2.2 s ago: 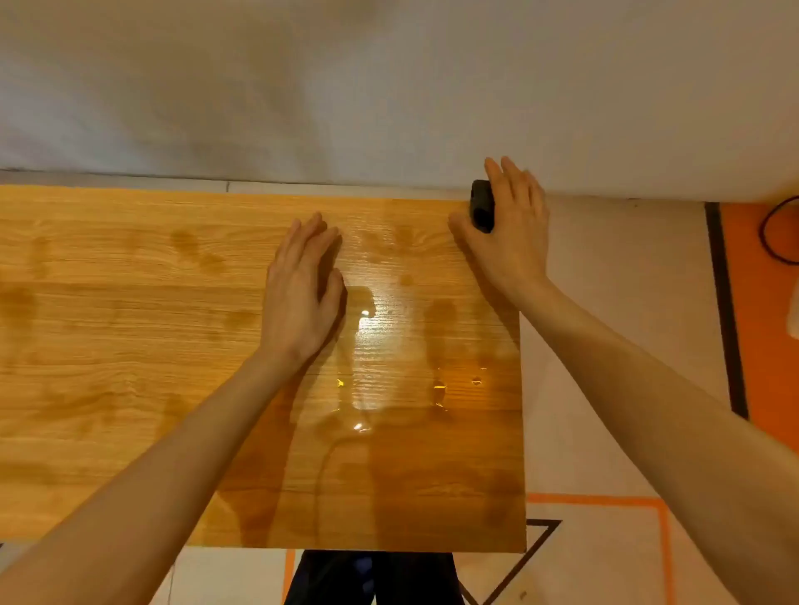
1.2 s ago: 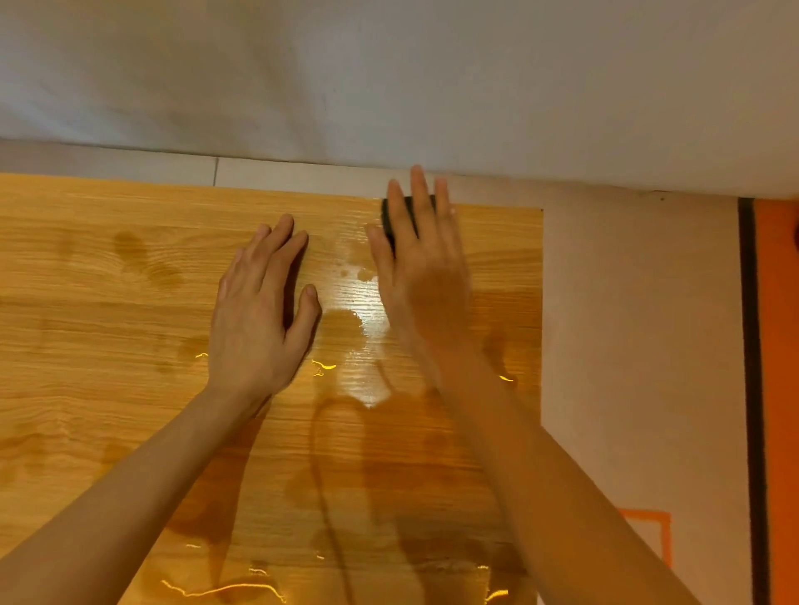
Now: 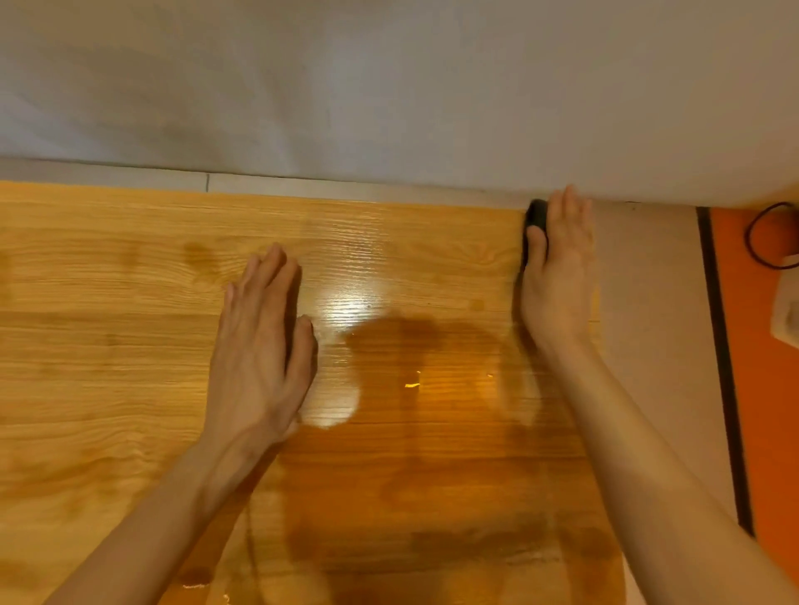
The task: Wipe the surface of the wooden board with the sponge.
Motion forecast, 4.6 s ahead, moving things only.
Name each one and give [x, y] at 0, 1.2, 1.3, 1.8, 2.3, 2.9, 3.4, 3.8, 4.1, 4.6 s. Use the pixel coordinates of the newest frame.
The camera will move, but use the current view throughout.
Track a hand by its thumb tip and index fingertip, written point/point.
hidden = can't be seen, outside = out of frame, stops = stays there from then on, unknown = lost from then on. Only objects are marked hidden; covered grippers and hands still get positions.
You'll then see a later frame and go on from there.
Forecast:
dark sponge: [538, 221] [508, 257] [494, 259] [500, 275] [504, 302] [404, 325] [379, 361] [443, 324] [464, 356] [517, 331]
left hand: [303, 313]/[289, 257] [295, 323]/[277, 271] stops
right hand: [542, 228]/[564, 192] [508, 266]/[534, 228] [497, 273]/[530, 237] [509, 299]/[539, 260] [494, 329]/[539, 290] [405, 346]/[413, 296] [382, 378]/[393, 333] [453, 349]/[459, 308] [470, 374]/[476, 332] [523, 343]/[529, 303]

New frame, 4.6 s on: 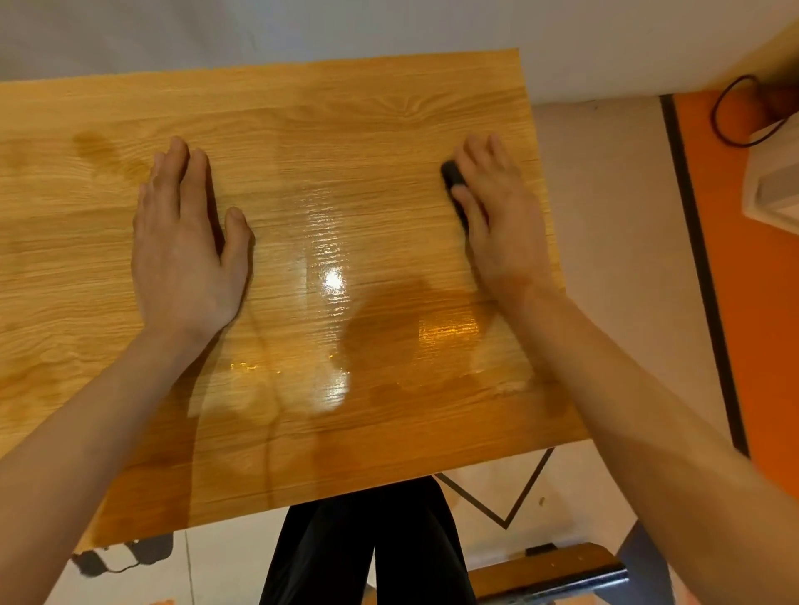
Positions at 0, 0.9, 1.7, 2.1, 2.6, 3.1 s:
dark sponge: [454, 182] [513, 214] [525, 304] [471, 323] [485, 327] [503, 355]
left hand: [224, 203]/[181, 150] [226, 202]/[186, 152] [242, 350]/[215, 294] stops
right hand: [462, 191]/[462, 150] [516, 226]/[525, 182] [531, 318]/[554, 272] [485, 346]/[484, 291] [487, 350]/[500, 298] [506, 375]/[526, 330]

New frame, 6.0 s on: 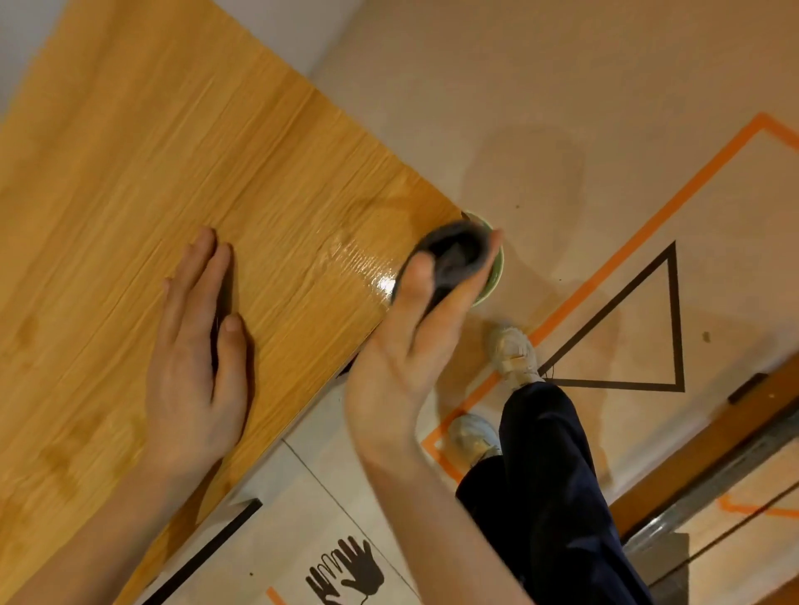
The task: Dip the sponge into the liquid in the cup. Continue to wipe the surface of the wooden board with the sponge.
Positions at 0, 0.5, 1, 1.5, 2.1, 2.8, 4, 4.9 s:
dark sponge: [447, 256] [449, 157] [354, 93] [237, 13] outside outside [10, 77] outside
left hand: [226, 310]/[215, 246] [229, 126]/[193, 75] [242, 118]/[198, 64] [241, 109]/[198, 57] [248, 111]/[201, 55] [249, 104]/[189, 44] [39, 238]/outside outside
right hand: [431, 263]/[494, 233] [452, 173]/[436, 119] [365, 118]/[348, 57] [239, 11]/outside outside outside outside/[14, 71] outside

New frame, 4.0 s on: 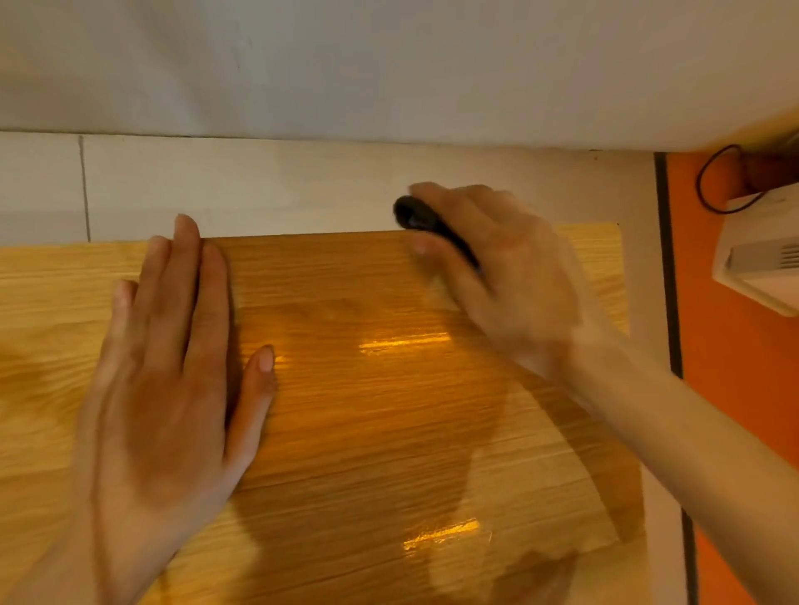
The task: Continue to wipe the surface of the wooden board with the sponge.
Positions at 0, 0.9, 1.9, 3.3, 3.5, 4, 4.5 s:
dark sponge: [424, 220] [335, 217] [245, 234] [179, 302] [222, 507] [83, 531] [2, 484]
left hand: [258, 344]/[202, 252] [213, 368]/[135, 252] outside outside outside outside outside
right hand: [425, 231]/[418, 193] [339, 210]/[335, 195] [249, 213]/[251, 220] [202, 336]/[202, 260] [236, 541]/[223, 476] [92, 572]/[86, 496] [8, 515]/[11, 435]

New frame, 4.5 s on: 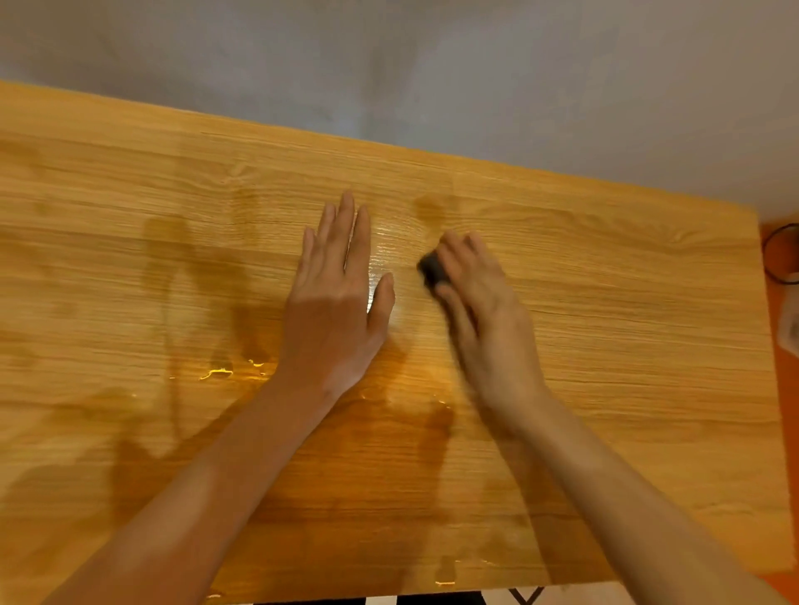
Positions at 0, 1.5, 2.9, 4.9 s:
dark sponge: [433, 269] [527, 245] [376, 346] [505, 474]
left hand: [379, 267]/[352, 206] [325, 324]/[295, 259] [321, 421]/[309, 351] [328, 426]/[314, 359]
right hand: [441, 283]/[440, 245] [529, 257]/[539, 224] [379, 372]/[383, 330] [490, 480]/[501, 438]

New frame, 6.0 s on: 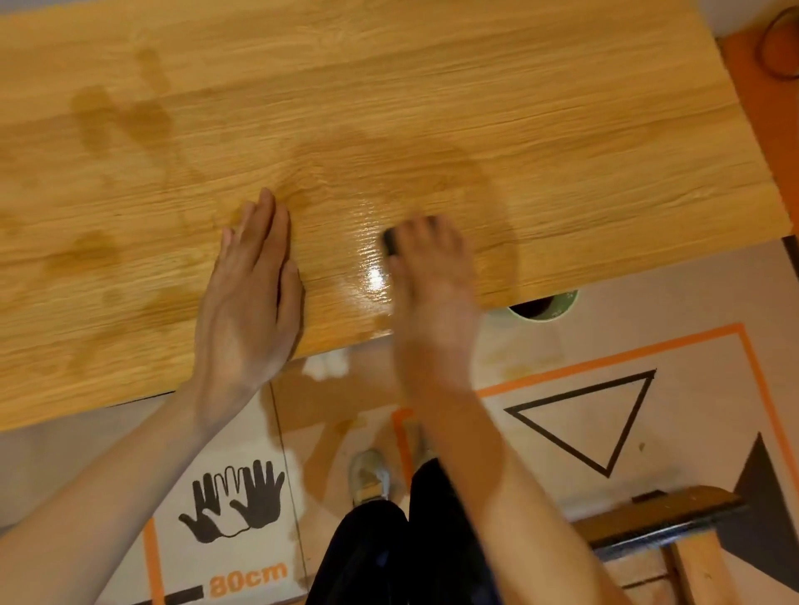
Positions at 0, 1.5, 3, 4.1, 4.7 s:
dark sponge: [397, 240] [401, 292] [429, 321] [457, 319] [222, 378]
left hand: [285, 257]/[271, 204] [284, 258]/[270, 200] [281, 256]/[271, 200] [90, 295]/[83, 241] [99, 300]/[89, 246]
right hand: [403, 265]/[398, 239] [409, 304]/[407, 285] [437, 328]/[423, 317] [466, 337]/[455, 299] [263, 376]/[221, 361]

